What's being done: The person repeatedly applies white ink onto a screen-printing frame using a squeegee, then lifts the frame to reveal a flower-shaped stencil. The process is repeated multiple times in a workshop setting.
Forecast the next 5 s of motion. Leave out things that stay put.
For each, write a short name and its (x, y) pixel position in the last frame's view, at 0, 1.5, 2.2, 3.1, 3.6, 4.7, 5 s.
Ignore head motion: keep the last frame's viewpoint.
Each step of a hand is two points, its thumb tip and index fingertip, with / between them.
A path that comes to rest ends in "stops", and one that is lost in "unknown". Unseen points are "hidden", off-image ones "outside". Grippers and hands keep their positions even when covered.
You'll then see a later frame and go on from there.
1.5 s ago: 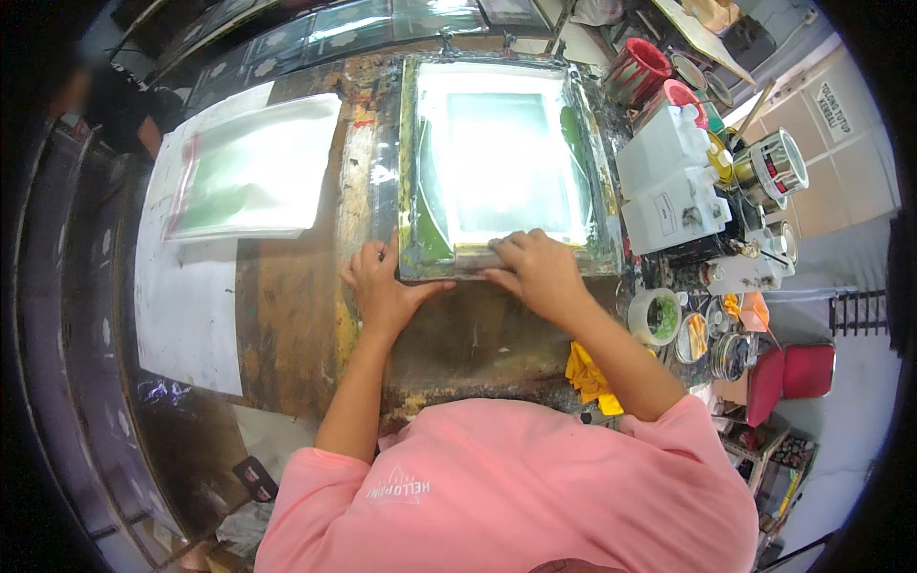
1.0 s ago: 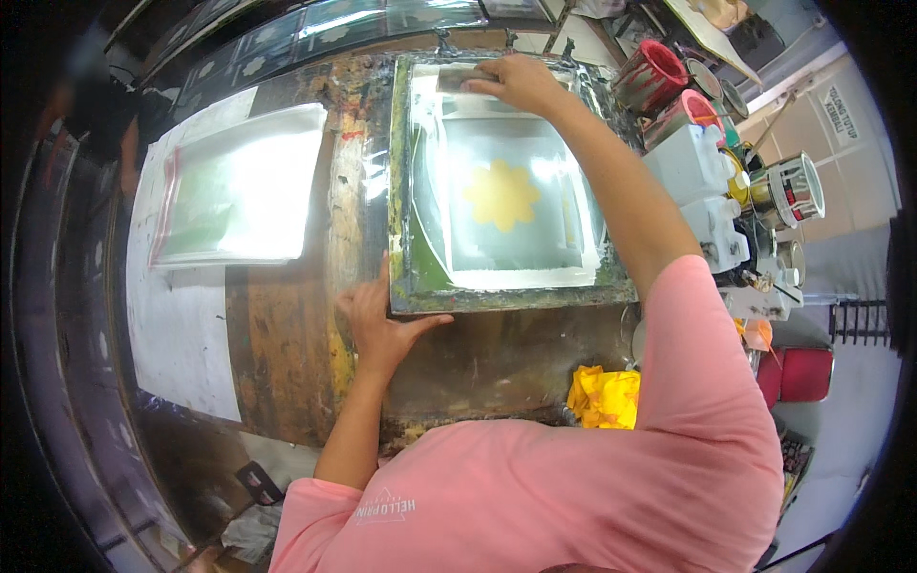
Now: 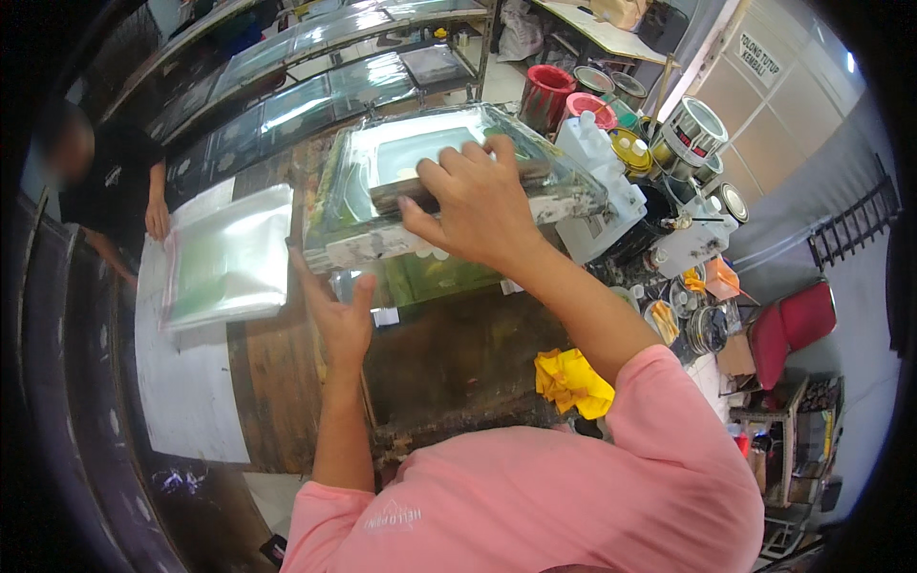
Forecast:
wooden squeegee: (451, 183) (405, 70) (408, 61) hidden hidden (455, 294) (439, 226)
screen-printing frame: (444, 175) (397, 113) (398, 103) (400, 120) (398, 123) (440, 219) (437, 217)
clear plastic sheet: (423, 272) (188, 302) (139, 284) hidden hidden hidden hidden
clear plastic sheet: (229, 261) (229, 261) (222, 260) (431, 239) (432, 241) hidden hidden
left hand: (376, 274)/(317, 244) (226, 299)/(199, 291) (250, 257)/(247, 265) (505, 335)/(471, 272) (510, 344)/(483, 282) (413, 334)/(363, 299) (415, 344)/(364, 300)
right hand: (408, 205)/(434, 182) (390, 75)/(422, 57) (377, 73)/(413, 59) (372, 56)/(420, 56) (376, 52)/(420, 57) (442, 310)/(453, 290) (424, 243)/(430, 223)

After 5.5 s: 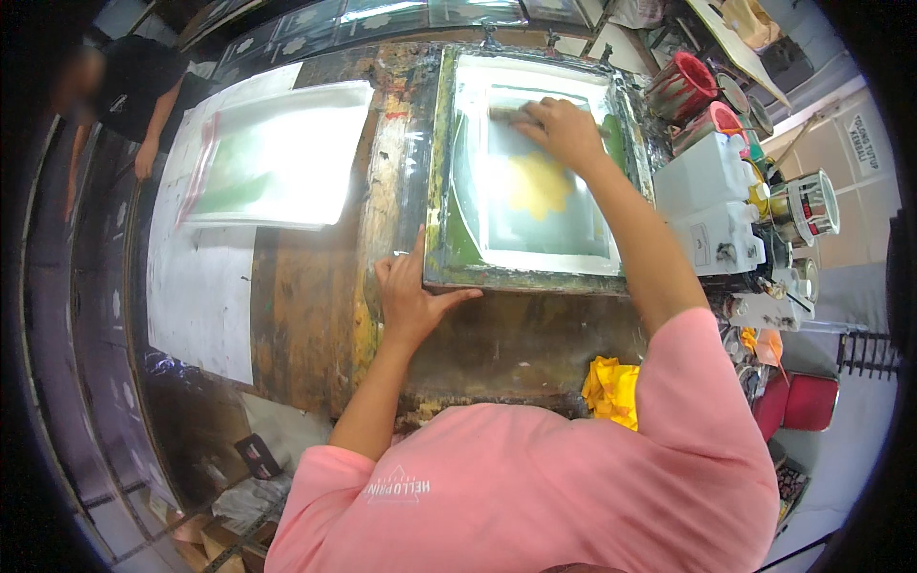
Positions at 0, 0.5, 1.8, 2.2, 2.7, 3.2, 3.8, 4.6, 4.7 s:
wooden squeegee: (533, 119) (552, 239) hidden (586, 7) (594, 8) hidden hidden (581, 111) (568, 184)
screen-printing frame: (534, 169) (544, 166) (554, 31) (543, 43) (548, 45) (559, 48) (553, 63) (570, 141) (556, 167)
clear plastic sheet: hidden hidden (333, 208) (187, 262) (83, 327) (83, 327) (83, 327) hidden hidden
clear plastic sheet: (275, 158) (275, 158) (275, 158) (275, 158) (270, 155) (420, 175) (522, 192) (524, 274) (524, 274)
left hand: (478, 299)/(422, 226) (479, 263)/(422, 206) (240, 233)/(214, 208) (208, 241)/(174, 240) (309, 191)/(296, 172) (466, 224)/(447, 194) (596, 307)/(579, 229) (482, 191)/(421, 132) (487, 240)/(432, 174)
right hand: (516, 130)/(528, 117) (536, 247)/(558, 226) outside/(627, 22) (593, 3)/outside (583, 6)/(608, 3) outside/(617, 21) outside/(618, 2) (553, 108)/(597, 72) (536, 199)/(570, 149)

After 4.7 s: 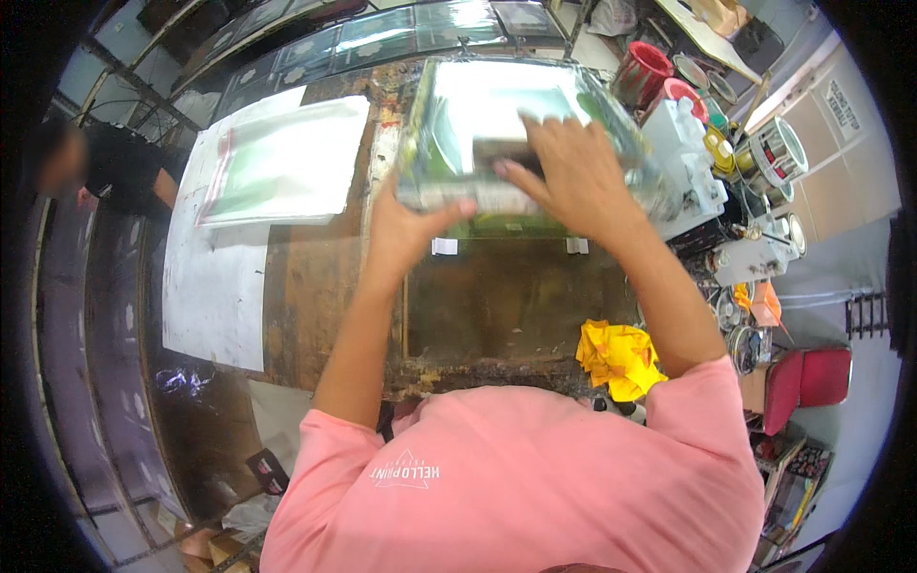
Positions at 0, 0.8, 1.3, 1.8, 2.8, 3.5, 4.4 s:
wooden squeegee: (530, 152) (506, 103) (520, 168) (536, 149) hidden outside hidden
screen-printing frame: (519, 140) (513, 157) (513, 157) (528, 136) (502, 37) (504, 35) (504, 50)
clear plastic sheet: (499, 226) (499, 226) (499, 226) (499, 226) (399, 162) (171, 272) (171, 272)
clear plastic sheet: (284, 162) (284, 162) (284, 162) (284, 162) (284, 162) (286, 171) (487, 171)
left hand: (467, 206)/(420, 163) (472, 276)/(419, 218) (471, 273)/(418, 217) (453, 196)/(396, 157) (304, 208)/(280, 183) (318, 207)/(297, 184) (550, 264)/(525, 201)
right hand: (503, 166)/(529, 125) (494, 111)/(506, 104) (505, 182)/(521, 169) (516, 160)/(541, 143) outside/(549, 8) (514, 0)/(546, 4) outside/(551, 13)

